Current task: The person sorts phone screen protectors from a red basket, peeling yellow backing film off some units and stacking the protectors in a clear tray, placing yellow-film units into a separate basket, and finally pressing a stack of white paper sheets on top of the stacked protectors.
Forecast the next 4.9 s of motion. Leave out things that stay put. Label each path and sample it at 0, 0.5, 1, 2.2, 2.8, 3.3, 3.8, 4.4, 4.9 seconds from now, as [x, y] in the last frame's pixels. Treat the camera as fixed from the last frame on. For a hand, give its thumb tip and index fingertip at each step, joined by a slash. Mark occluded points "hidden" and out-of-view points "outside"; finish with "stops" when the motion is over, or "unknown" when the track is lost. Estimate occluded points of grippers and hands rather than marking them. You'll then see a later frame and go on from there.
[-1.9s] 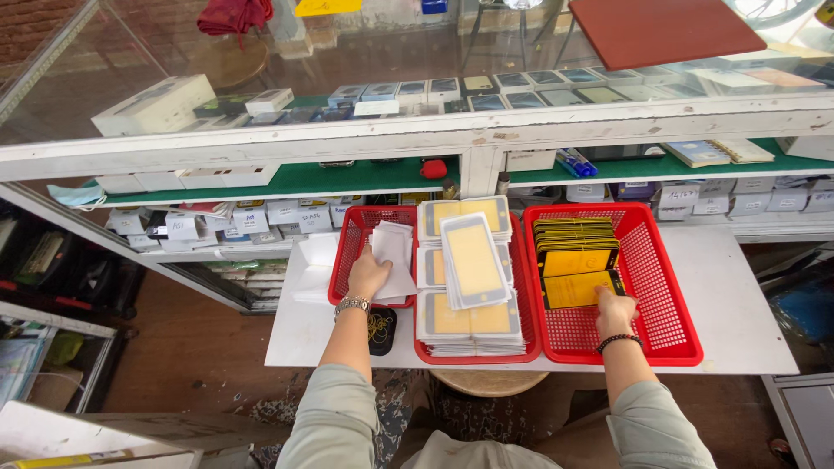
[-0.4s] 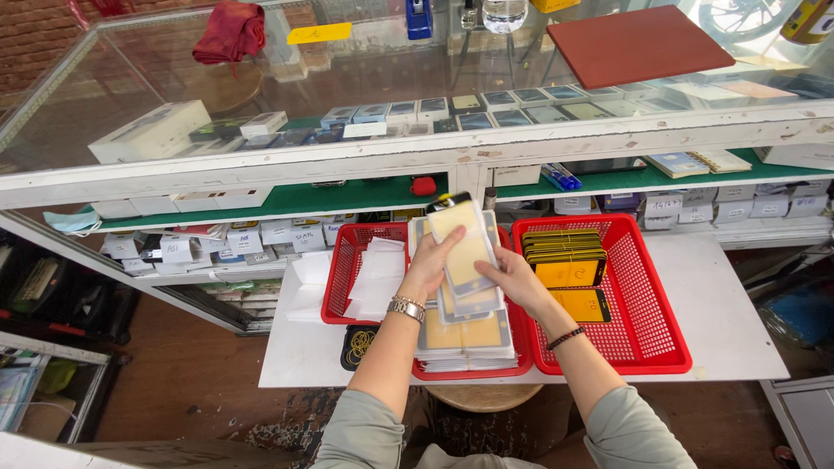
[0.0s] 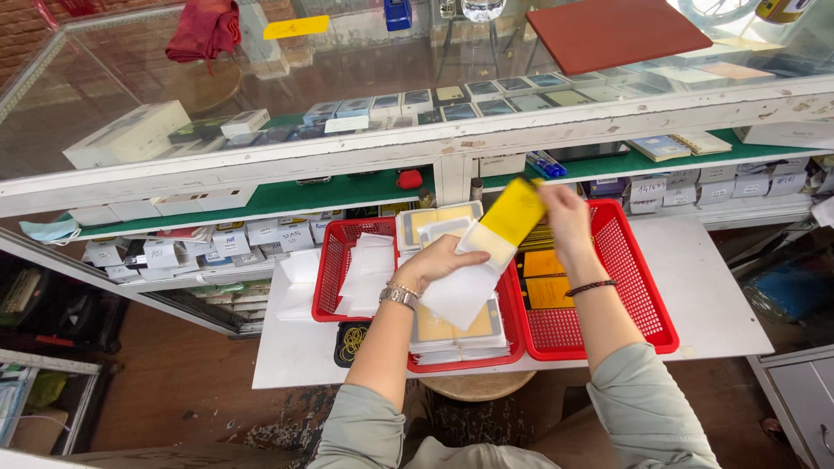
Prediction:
white paper sleeve: [469, 276] [407, 256] [372, 279] [368, 276] hidden hidden hidden hidden hidden
yellow-film screen protector: [506, 221] [562, 288] [555, 297] [555, 297] [555, 297] hidden hidden hidden hidden
white paper sleeve: [458, 277] [458, 277] [453, 260] [476, 273] [400, 258] [373, 278] [365, 277] stops
yellow-film screen protector: [458, 277] [458, 277] [451, 259] [502, 226] [563, 287] [559, 294] stops
white paper sleeve: hidden hidden hidden [448, 250] [448, 250] [442, 266] [455, 233] [479, 268] [460, 252]
yellow-film screen protector: hidden hidden hidden [448, 250] [448, 250] [442, 268] [454, 233] [482, 257] [568, 261]
left hand: [485, 256]/[485, 252] [399, 238]/[400, 236] [369, 273]/[339, 247] [487, 258]/[484, 262] [384, 238]/[393, 237] [377, 274]/[338, 254] [449, 214]/[443, 205] [483, 255]/[486, 252] [451, 253]/[455, 254]
right hand: [545, 190]/[538, 191] [594, 272]/[597, 275] [480, 259]/[495, 261] [525, 193]/[519, 196] [589, 274]/[595, 279] [468, 265]/[487, 264] [478, 238]/[476, 237] [495, 223]/[493, 224] [611, 251]/[606, 256]

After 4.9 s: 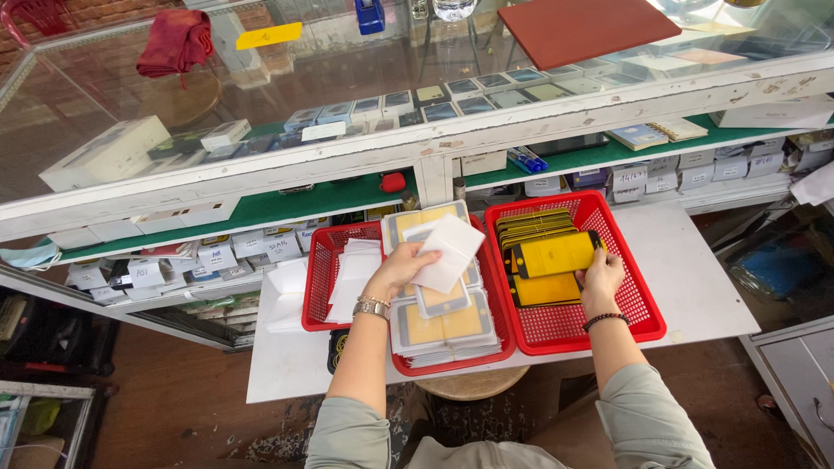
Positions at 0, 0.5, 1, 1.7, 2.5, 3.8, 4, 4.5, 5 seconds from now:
white paper sleeve: [446, 253] [462, 247] [353, 250] [354, 282] stops
yellow-film screen protector: [555, 254] [551, 286] [555, 285] [555, 285] [555, 285] hidden hidden hidden hidden
white paper sleeve: [442, 298] [442, 298] [439, 268] [434, 232] [435, 259] hidden hidden hidden hidden
yellow-film screen protector: [442, 298] [442, 298] [439, 270] [432, 235] [550, 247] [553, 299] stops
white paper sleeve: hidden hidden hidden [445, 299] [445, 299] [431, 229] [445, 229] [461, 259] [460, 260]
yellow-film screen protector: hidden hidden hidden [445, 299] [445, 299] [432, 233] [443, 227] [463, 246] [535, 202]
left hand: [440, 253]/[444, 254] [455, 249]/[458, 252] [356, 254]/[356, 259] [428, 211]/[436, 209] [443, 246]/[443, 247] [428, 207]/[434, 205] [444, 214]/[451, 215] [472, 248]/[473, 247] [468, 258]/[466, 251]
right hand: [598, 241]/[594, 246] [539, 239]/[560, 240] [457, 245]/[471, 247] [447, 251]/[445, 251] [584, 231]/[582, 231] [452, 252]/[448, 248] [457, 251]/[451, 247] [484, 199]/[480, 198] [560, 208]/[559, 208]

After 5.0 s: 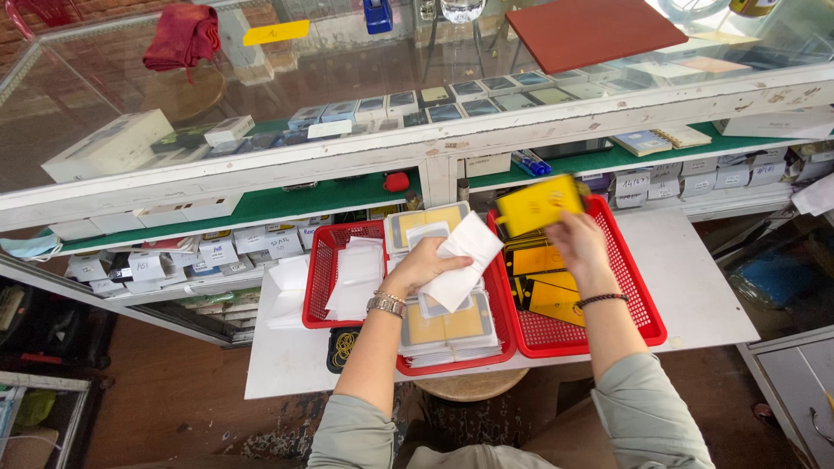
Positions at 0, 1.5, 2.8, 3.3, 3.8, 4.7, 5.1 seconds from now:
white paper sleeve: [461, 262] [382, 244] [349, 282] stops
yellow-film screen protector: [538, 206] [559, 290] [559, 290] [559, 290] [559, 290] hidden hidden
white paper sleeve: [426, 237] [441, 271] [460, 242] [473, 275] [476, 274] [459, 246] [393, 243]
yellow-film screen protector: [426, 237] [441, 272] [460, 246] [473, 275] [498, 237] [555, 288] [555, 288]
white paper sleeve: hidden hidden [426, 244] [426, 244] [426, 244] [426, 244] [443, 271]
yellow-film screen protector: hidden hidden [426, 244] [426, 244] [426, 244] [426, 244] [442, 271]
left hand: [469, 260]/[467, 253] [363, 216]/[363, 213] [468, 230]/[472, 228] [490, 266]/[484, 264] [488, 268]/[485, 264] [451, 228]/[455, 228] [372, 220]/[375, 219]
right hand: [562, 212]/[561, 212] [449, 252]/[454, 256] [488, 233]/[484, 227] [518, 189]/[516, 192] [521, 197]/[520, 199] [492, 246]/[482, 247] [464, 250]/[460, 253]

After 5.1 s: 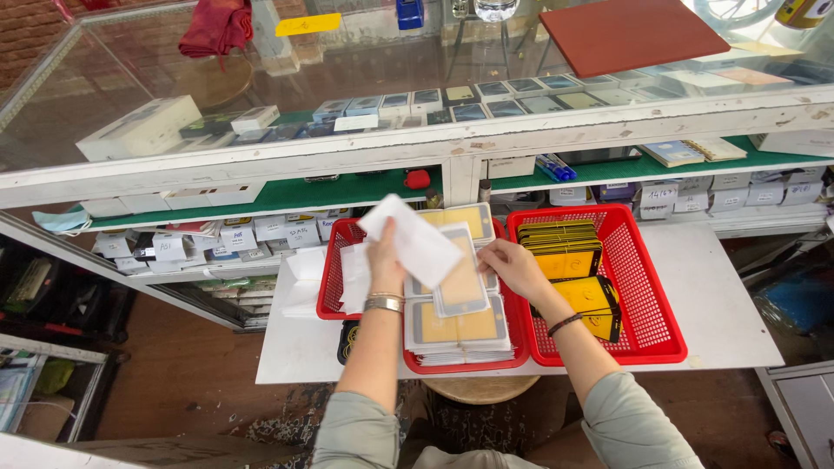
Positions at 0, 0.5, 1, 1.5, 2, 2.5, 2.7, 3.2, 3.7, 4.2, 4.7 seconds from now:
white paper sleeve: [410, 240] [372, 269] [365, 273] [365, 273] [365, 273] hidden hidden hidden hidden hidden hidden
white paper sleeve: [459, 271] [476, 256] [464, 233] [486, 272] [403, 249] [371, 274] [374, 269] [367, 276] [367, 276] [367, 276] hidden
yellow-film screen protector: [459, 271] [476, 256] [464, 233] [505, 240] [570, 294] [565, 295] [565, 295] [565, 295] [565, 295] [565, 295] hidden
white paper sleeve: hidden [451, 285] [451, 285] [451, 285] [451, 285] [452, 269] [459, 261] [461, 236] [484, 270] [463, 263] [371, 266]
yellow-film screen protector: hidden [451, 285] [451, 285] [451, 285] [451, 285] [453, 269] [460, 261] [461, 236] [485, 258] [578, 256] [553, 297]
left hand: [390, 215]/[393, 214] [373, 269]/[319, 254] [463, 217]/[469, 216] [502, 261]/[501, 261] [403, 226]/[403, 228] [372, 278]/[337, 255] [385, 257]/[343, 237] [459, 213]/[465, 211] [494, 254]/[493, 255] [465, 240]/[465, 243] [372, 240]/[358, 237]
right hand: [480, 252]/[475, 255] [484, 257]/[493, 256] [479, 255]/[471, 249] [528, 203]/[523, 203] [603, 281]/[605, 275] [464, 273]/[487, 270] [468, 268]/[484, 263] [478, 262]/[470, 259] [508, 208]/[504, 207] [611, 253]/[622, 248] [573, 253]/[589, 251]

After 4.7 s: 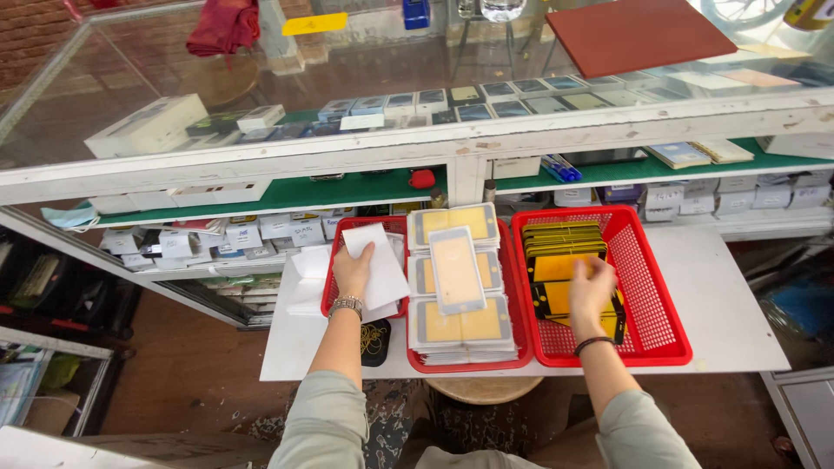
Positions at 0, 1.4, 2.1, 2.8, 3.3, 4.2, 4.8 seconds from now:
white paper sleeve: [456, 270] [495, 265] [410, 250] [370, 275] [370, 275] hidden hidden
yellow-film screen protector: [456, 270] [495, 260] [583, 286] [581, 299] [581, 299] hidden hidden
white paper sleeve with red mark: hidden [463, 251] [463, 251] [461, 257] [473, 243] [375, 271] [370, 276]
yellow-film screen protector: hidden [463, 251] [463, 251] [460, 255] [468, 228] [580, 288] [601, 291]
left hand: [376, 239]/[362, 236] [499, 239]/[502, 241] [408, 238]/[409, 240] [426, 228]/[394, 218] [473, 231]/[479, 233] [377, 262]/[339, 243] [571, 312]/[568, 275]
right hand: [577, 254]/[593, 253] [509, 218]/[504, 219] [629, 271]/[628, 270] [467, 264]/[477, 262] [485, 249]/[483, 243] [606, 286]/[605, 279] [596, 288]/[609, 301]

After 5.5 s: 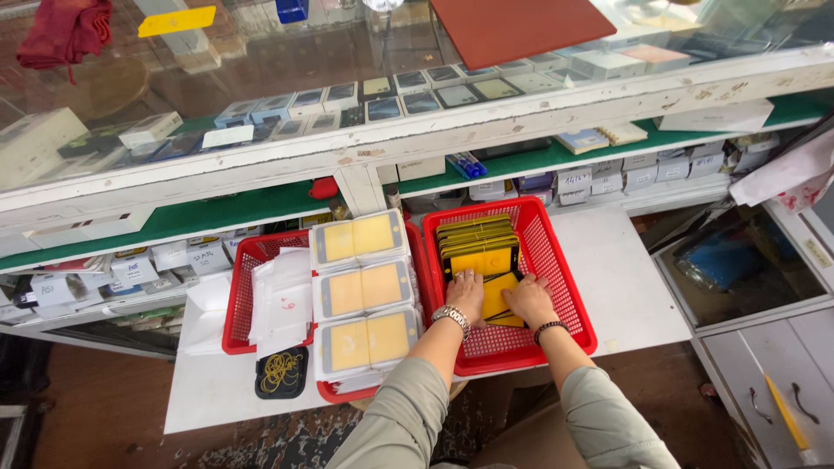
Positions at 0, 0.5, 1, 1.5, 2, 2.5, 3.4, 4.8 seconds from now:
stack of yellow-film screen protectors: [499, 304] [503, 302] [511, 275] [503, 281] [487, 234] [470, 229] [414, 259] [375, 242]
left hand: [484, 328]/[479, 274] [491, 334]/[479, 281] [490, 283]/[498, 260] [489, 296]/[495, 281] [498, 232]/[501, 225] [480, 216]/[487, 215] [407, 234]/[436, 245] [375, 247]/[356, 225]
right hand: [496, 287]/[528, 274] [501, 282]/[529, 275] [517, 275]/[528, 256] [514, 258]/[515, 255] [487, 271]/[490, 247] [470, 274]/[474, 243] [501, 277]/[527, 267] [383, 256]/[391, 229]

